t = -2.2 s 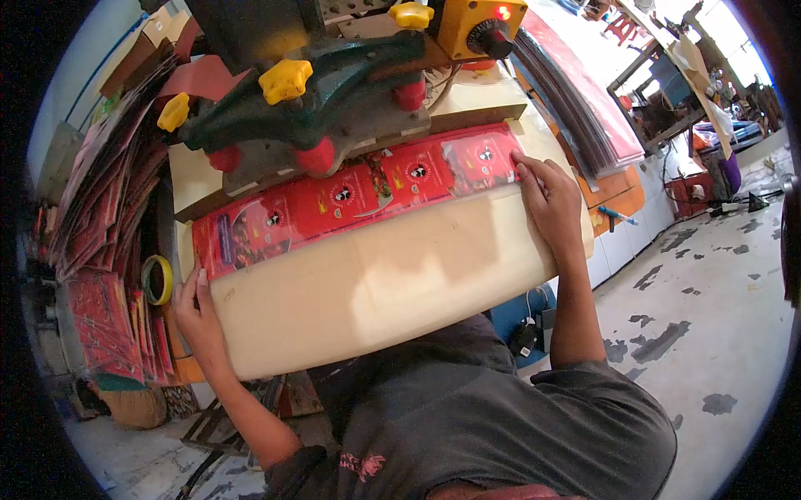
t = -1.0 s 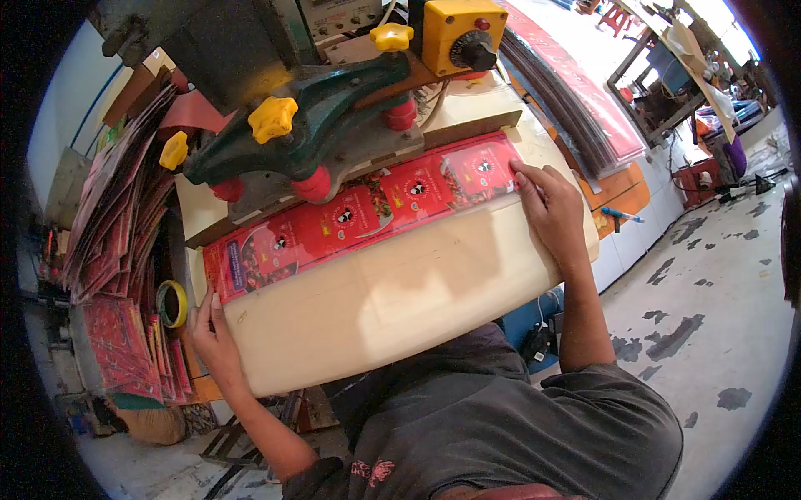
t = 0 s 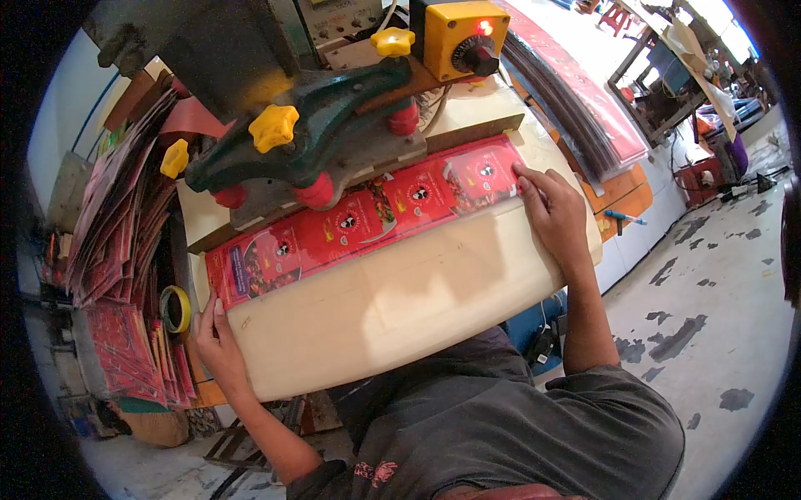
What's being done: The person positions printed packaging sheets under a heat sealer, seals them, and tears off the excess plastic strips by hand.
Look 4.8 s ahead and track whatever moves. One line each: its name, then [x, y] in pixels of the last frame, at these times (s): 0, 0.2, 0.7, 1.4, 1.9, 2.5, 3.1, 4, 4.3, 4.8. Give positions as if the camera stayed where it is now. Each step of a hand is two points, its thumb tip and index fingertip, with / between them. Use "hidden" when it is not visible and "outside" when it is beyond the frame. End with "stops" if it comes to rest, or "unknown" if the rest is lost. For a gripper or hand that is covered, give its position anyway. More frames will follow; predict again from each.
long red printed packaging sheet in clear plastic: [364, 216] [363, 217] [362, 217] [352, 225] [360, 236] [370, 330] [374, 398] [373, 417] [421, 405] [442, 407]
left hand: [218, 304]/[212, 293] [213, 306]/[205, 294] [218, 276]/[209, 266] [211, 277]/[203, 267] [218, 297]/[202, 285] [206, 382]/[202, 369] [388, 346]/[362, 331] [380, 395]/[364, 383] [403, 427]/[381, 412] [431, 433]/[415, 418]
right hand: [526, 183]/[520, 169] [526, 184]/[521, 168] [515, 155]/[512, 142] [514, 152]/[512, 137] [523, 154]/[531, 126] [499, 232]/[486, 203] [432, 353]/[414, 324] [448, 406]/[410, 381] [452, 408]/[424, 392] [464, 396]/[432, 397]

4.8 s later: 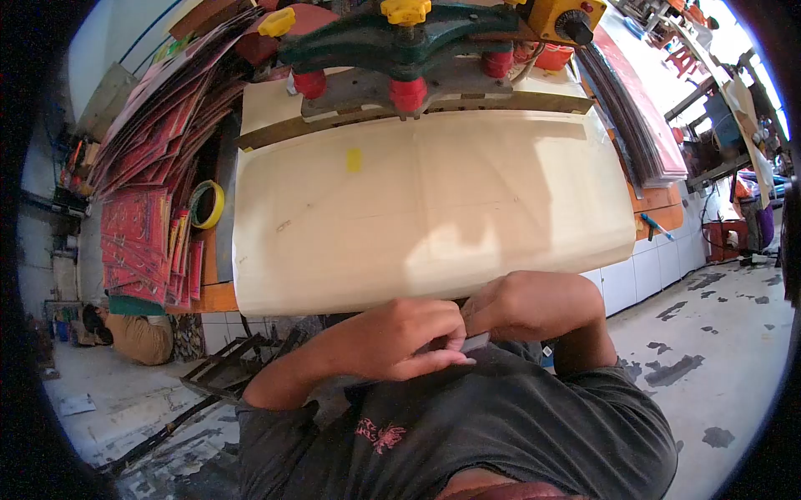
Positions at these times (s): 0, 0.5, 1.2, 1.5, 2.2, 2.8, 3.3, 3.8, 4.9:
long red printed packaging sheet in clear plastic: [474, 343] [474, 338] [458, 339] [481, 302] [573, 324] [519, 263] [412, 234] [409, 235] [436, 271]
thin clear plastic strip: hidden hidden [387, 396] [275, 328] hidden hidden hidden hidden hidden
left hand: [461, 365]/[447, 347] [456, 355]/[445, 338] [374, 410]/[367, 383] [143, 313]/[164, 315] [132, 355]/[139, 353] [147, 345]/[138, 338] outside outside [403, 282]/[395, 270]
right hand: [496, 338]/[464, 333] [494, 342]/[455, 335] [544, 320]/[510, 312] [642, 243]/[616, 239] [744, 231]/[737, 223] [698, 213]/[692, 185] [587, 163]/[566, 157] [579, 165]/[560, 160] [524, 228]/[510, 222]

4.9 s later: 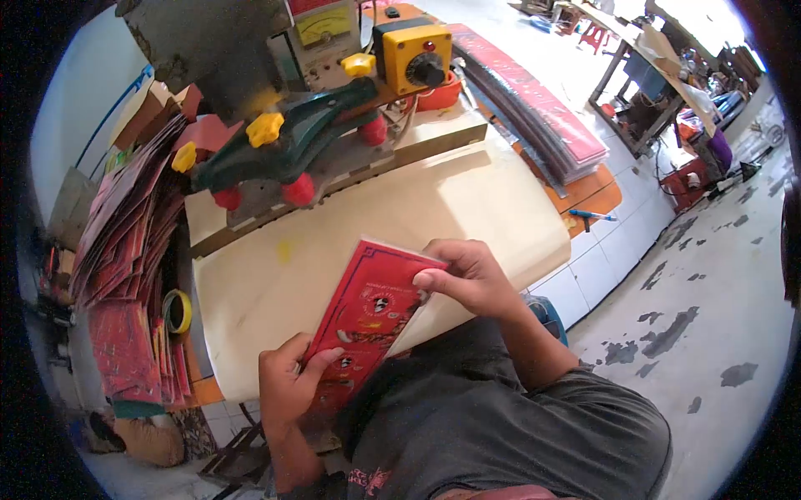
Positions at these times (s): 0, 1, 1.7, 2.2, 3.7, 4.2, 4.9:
long red printed packaging sheet in clear plastic: [357, 335] [350, 337] [212, 382] [255, 323] [293, 310] [295, 302] [353, 250]
left hand: [336, 350]/[329, 341] [325, 344]/[323, 342] [100, 383]/[99, 367] [165, 351]/[169, 339] [194, 338]/[192, 325] [197, 340]/[194, 326] [196, 320]/[190, 307]
right hand: [420, 278]/[411, 276] [425, 271]/[423, 285] [404, 345]/[365, 302] [409, 273]/[399, 268] [445, 236]/[442, 254] [456, 219]/[447, 236] [496, 193]/[497, 194]

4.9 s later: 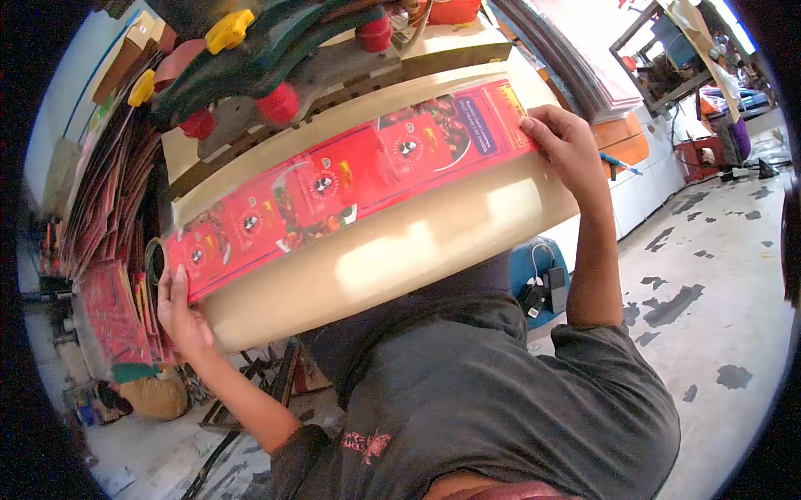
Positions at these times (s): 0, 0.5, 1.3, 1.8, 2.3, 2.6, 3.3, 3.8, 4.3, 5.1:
long red printed packaging sheet in clear plastic: [348, 175] [350, 143] [329, 150] [311, 158] [311, 156] [325, 153] [345, 140] [341, 142] [311, 156] [339, 143]
left hand: [175, 270]/[170, 255] [192, 222]/[189, 213] [190, 220]/[187, 220] [190, 221]/[187, 214] [190, 219]/[189, 212] [190, 213]/[190, 212] [188, 217]/[186, 215] [189, 220]/[187, 216] [192, 243]/[190, 238] [192, 243]/[189, 236]
right hand: [522, 119]/[521, 121] [507, 97]/[501, 88] [507, 95]/[503, 85] [504, 93]/[500, 83] [507, 95]/[501, 83] [516, 97]/[511, 87] [506, 94]/[502, 87] [507, 95]/[503, 86] [512, 103]/[505, 92] [515, 107]/[506, 93]

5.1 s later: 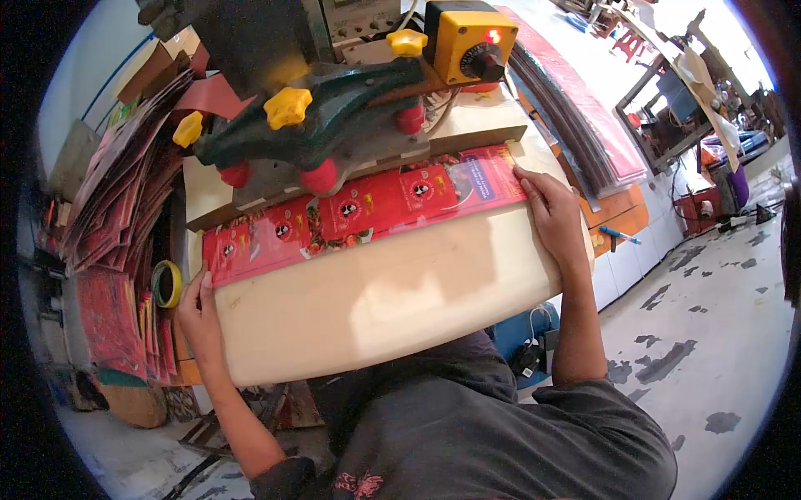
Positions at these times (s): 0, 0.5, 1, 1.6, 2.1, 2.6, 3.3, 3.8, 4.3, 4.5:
long red printed packaging sheet in clear plastic: [363, 207] [363, 206] [365, 205] [367, 205] [365, 206] [354, 208] [342, 220] [344, 226] [361, 296] [357, 315]
left hand: [206, 277]/[202, 268] [206, 276]/[202, 266] [207, 276]/[202, 266] [206, 276]/[203, 268] [209, 245]/[206, 238] [209, 246]/[205, 239] [204, 249]/[195, 239] [202, 260]/[193, 247] [207, 363]/[177, 339] [196, 376]/[178, 360]
right hand: [528, 185]/[521, 169] [528, 185]/[522, 168] [527, 184]/[521, 167] [529, 183]/[522, 169] [510, 163]/[508, 153] [508, 163]/[508, 154] [518, 159]/[517, 135] [519, 164]/[521, 137] [513, 210]/[509, 188] [501, 220]/[494, 209]

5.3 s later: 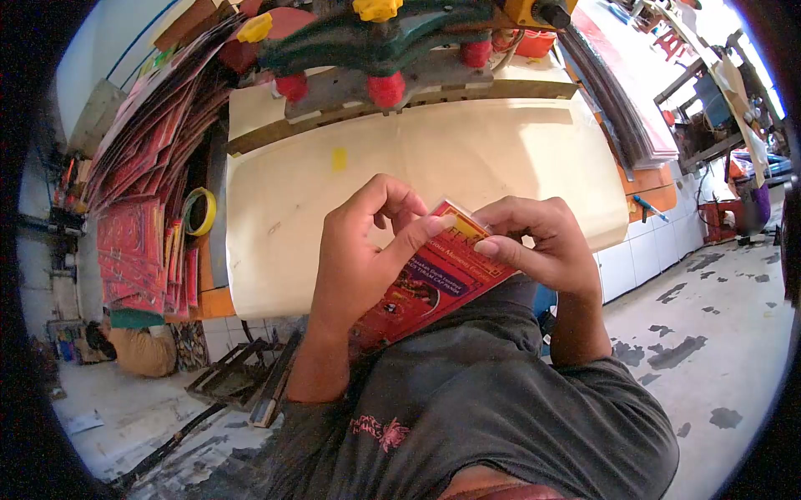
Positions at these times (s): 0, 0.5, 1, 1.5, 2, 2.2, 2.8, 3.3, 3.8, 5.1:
long red printed packaging sheet in clear plastic: [416, 290] [425, 297] [462, 297] [461, 317] [469, 302] [476, 283] [511, 300] [561, 225] [523, 232] [242, 210]
thin clear plastic strip: hidden hidden hidden hidden [391, 347] [288, 315] [225, 351] hidden hidden hidden
left hand: [440, 220]/[416, 210] [433, 258]/[416, 254] [450, 304]/[430, 293] [457, 328]/[437, 318] [365, 371]/[361, 348] [175, 309]/[201, 313] [128, 357]/[140, 354] [168, 369]/[174, 369] [217, 348]/[223, 342] [238, 241]/[228, 216]
right hand: [482, 246]/[474, 227] [483, 286]/[467, 265] [471, 321]/[456, 309] [476, 329]/[458, 321] [509, 301]/[480, 292] [582, 250]/[568, 241] [732, 204]/[722, 186] [728, 200]/[720, 186] [696, 195]/[692, 175] [427, 215]/[414, 186]

